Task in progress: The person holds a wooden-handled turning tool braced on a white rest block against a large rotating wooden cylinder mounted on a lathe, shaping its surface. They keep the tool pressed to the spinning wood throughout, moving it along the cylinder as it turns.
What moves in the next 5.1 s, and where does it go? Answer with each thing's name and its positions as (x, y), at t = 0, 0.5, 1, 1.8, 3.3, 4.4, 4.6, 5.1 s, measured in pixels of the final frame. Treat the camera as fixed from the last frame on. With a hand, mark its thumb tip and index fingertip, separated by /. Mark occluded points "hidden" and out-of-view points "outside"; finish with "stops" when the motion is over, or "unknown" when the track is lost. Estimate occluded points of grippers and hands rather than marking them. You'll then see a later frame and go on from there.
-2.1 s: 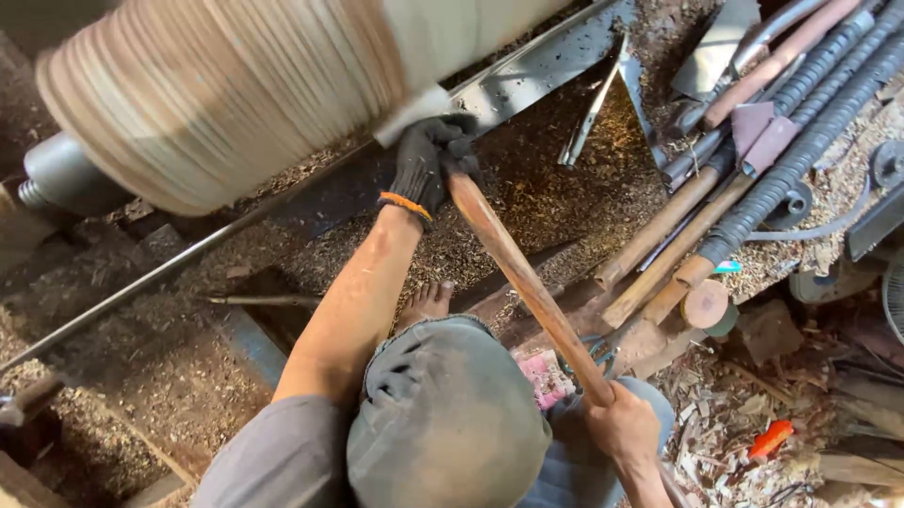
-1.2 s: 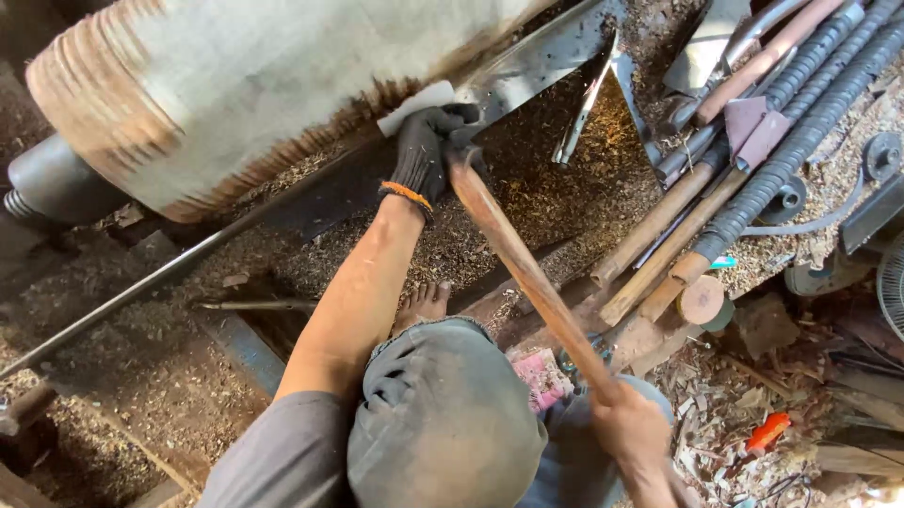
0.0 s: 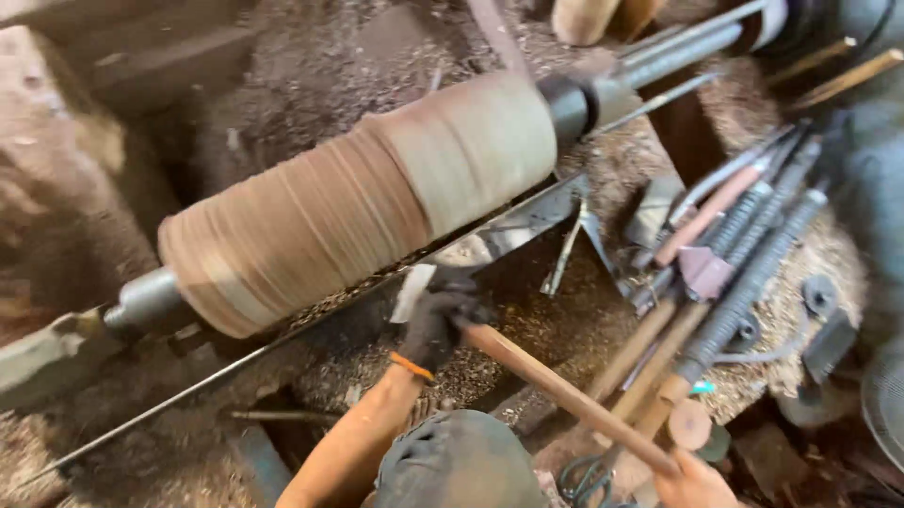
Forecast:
long wooden-handled turning tool with white guard: (568, 397) (544, 439) (531, 431) (526, 415) (543, 406) (534, 403) (533, 403) (541, 395)
left hand: (459, 289)/(465, 281) (479, 288)/(489, 286) (459, 276)/(459, 275) (453, 265)/(454, 263) (472, 257)/(475, 256) (461, 253)/(469, 251) (461, 254)/(471, 250) (478, 249)/(482, 245)

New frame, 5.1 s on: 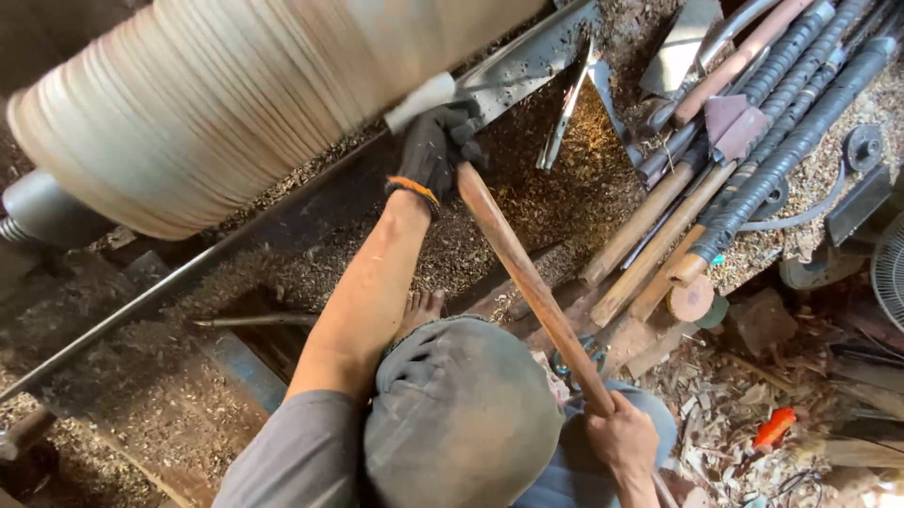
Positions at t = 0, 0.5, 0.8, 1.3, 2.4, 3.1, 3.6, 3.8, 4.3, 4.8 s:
long wooden-handled turning tool with white guard: (534, 288) (530, 289) (529, 289) (526, 290) (515, 294) (506, 298) (504, 301) (502, 300) (492, 301) (481, 301)
left hand: (462, 116)/(467, 110) (453, 116)/(454, 117) (451, 117)/(455, 114) (447, 117)/(459, 114) (426, 127)/(437, 122) (414, 137)/(417, 135) (408, 137)/(420, 131) (404, 139)/(418, 133) (386, 146)/(398, 140) (367, 153)/(371, 149)
right hand: (592, 403)/(603, 406) (591, 402)/(601, 405) (594, 409)/(601, 397) (591, 407)/(598, 400) (587, 409)/(591, 395) (585, 408)/(591, 400) (585, 406)/(591, 395) (582, 410)/(588, 395) (579, 408)/(583, 394) (573, 406)/(580, 391)

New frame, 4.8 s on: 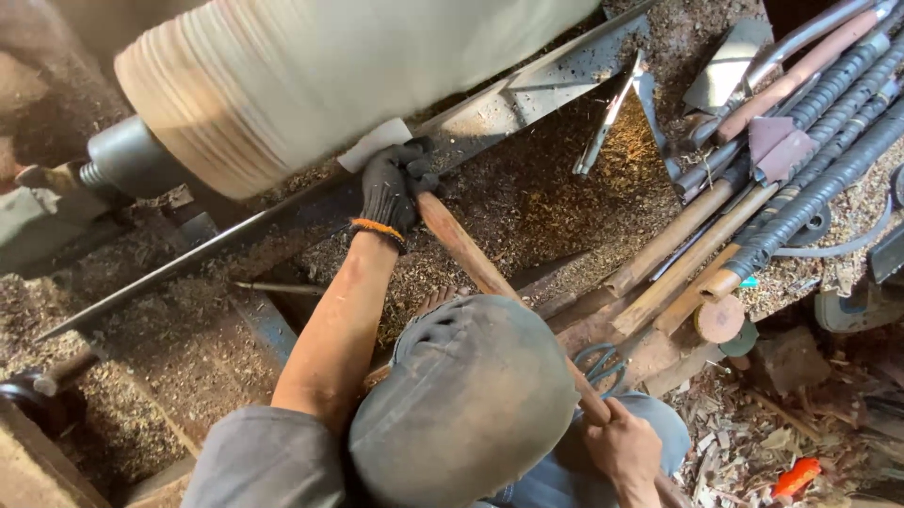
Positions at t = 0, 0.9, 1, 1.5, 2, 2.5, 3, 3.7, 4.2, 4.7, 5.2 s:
long wooden-handled turning tool with white guard: (508, 302) (521, 302) (552, 299) (573, 289) (569, 289) (565, 288) (571, 283) (578, 285) (580, 281) (589, 271) (611, 266)
left hand: (413, 148)/(417, 145) (433, 141)/(436, 140) (475, 126)/(481, 124) (529, 116)/(533, 115) (522, 117)/(532, 111) (514, 110)/(522, 108) (526, 106)/(535, 102) (537, 98)/(542, 97) (549, 95)/(559, 91) (575, 85)/(587, 84) (610, 74)/(618, 78)
right hand: (592, 419)/(600, 405) (593, 420)/(607, 406) (599, 423)/(612, 409) (620, 419)/(626, 419) (617, 414)/(623, 415) (616, 415)/(621, 410) (620, 414)/(627, 412) (621, 422)/(625, 413) (619, 427)/(626, 416) (617, 413)/(621, 411) (624, 410)/(640, 395)

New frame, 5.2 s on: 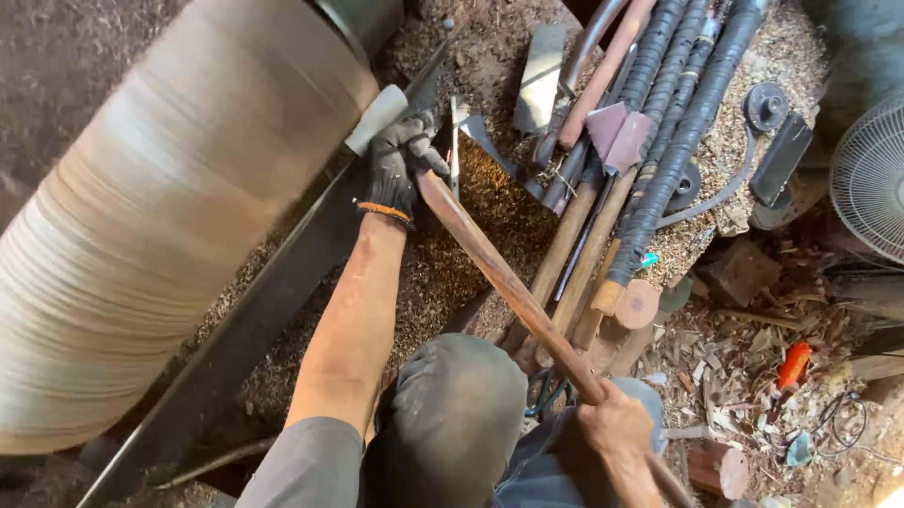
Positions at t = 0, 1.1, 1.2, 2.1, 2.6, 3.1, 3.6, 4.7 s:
long wooden-handled turning tool with white guard: (510, 285) (505, 298) (503, 299) (487, 319) (489, 312) (493, 306) (496, 298) (501, 287)
left hand: (419, 122)/(429, 121) (381, 152)/(383, 151) (377, 156)/(380, 153) (344, 186)/(345, 178) (352, 177)/(356, 169) (361, 164)/(362, 163) (373, 150)/(373, 152) (388, 129)/(395, 127)

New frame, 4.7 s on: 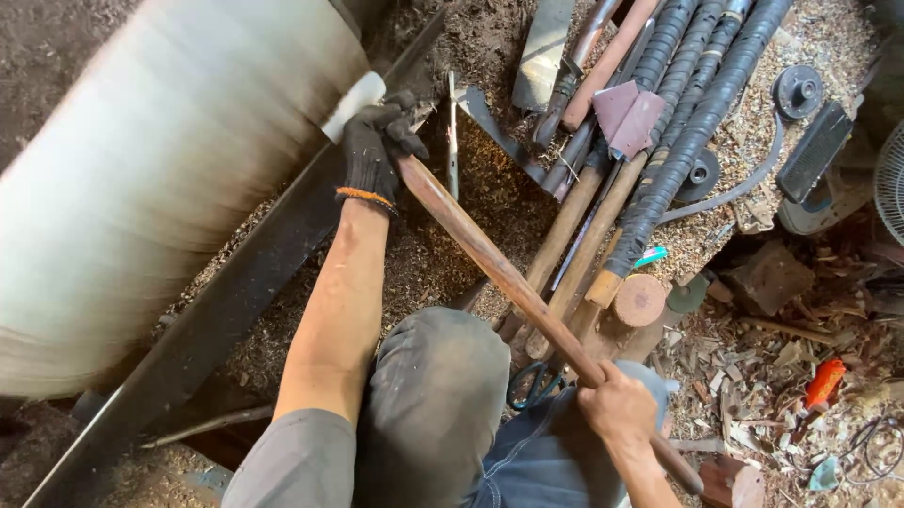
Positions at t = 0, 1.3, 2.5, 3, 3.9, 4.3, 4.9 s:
long wooden-handled turning tool with white guard: (499, 270) (509, 259) (498, 275) (491, 278) (483, 284) stops
left hand: (390, 105)/(398, 103) (406, 85)/(409, 86) (387, 110)/(394, 110) (372, 128)/(378, 124) (353, 148)/(354, 150) (345, 147)/(353, 148) (343, 153)/(352, 144)

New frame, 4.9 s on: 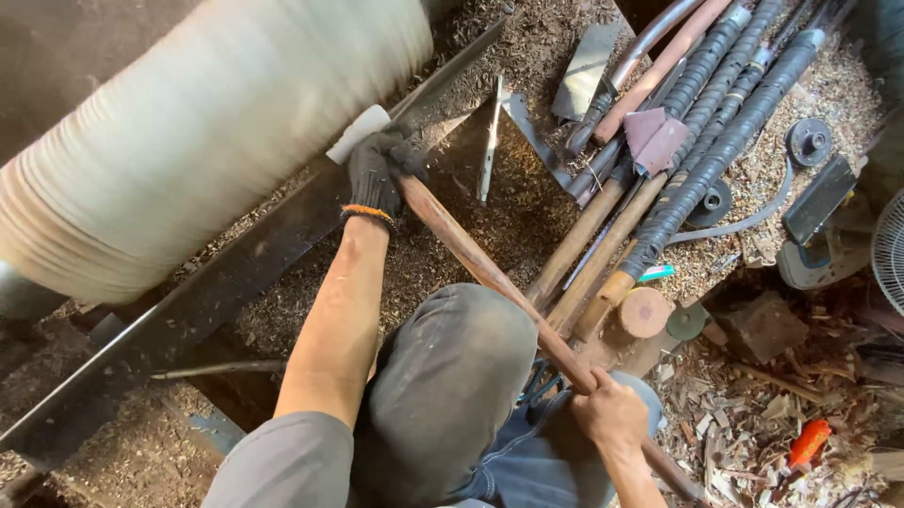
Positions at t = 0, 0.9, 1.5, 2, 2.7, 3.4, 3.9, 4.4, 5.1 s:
long wooden-handled turning tool with white guard: (499, 284) (493, 286) (491, 284) (488, 282) (497, 281) (500, 279) (504, 277) (511, 277) (514, 273)
left hand: (395, 136)/(405, 130) (388, 148)/(390, 146) (378, 152)/(384, 148) (378, 149)/(379, 151) (390, 142)/(396, 140) (396, 139)/(397, 142) (397, 135)/(399, 140) (408, 129)/(417, 128) (416, 123)/(420, 125)
right hand: (585, 394)/(591, 368) (584, 393)/(590, 369) (587, 391)/(591, 372) (589, 393)/(594, 371) (593, 394)/(601, 367) (599, 395)/(602, 368) (598, 394)/(604, 370) (601, 392)/(605, 373) (603, 396)/(612, 367)

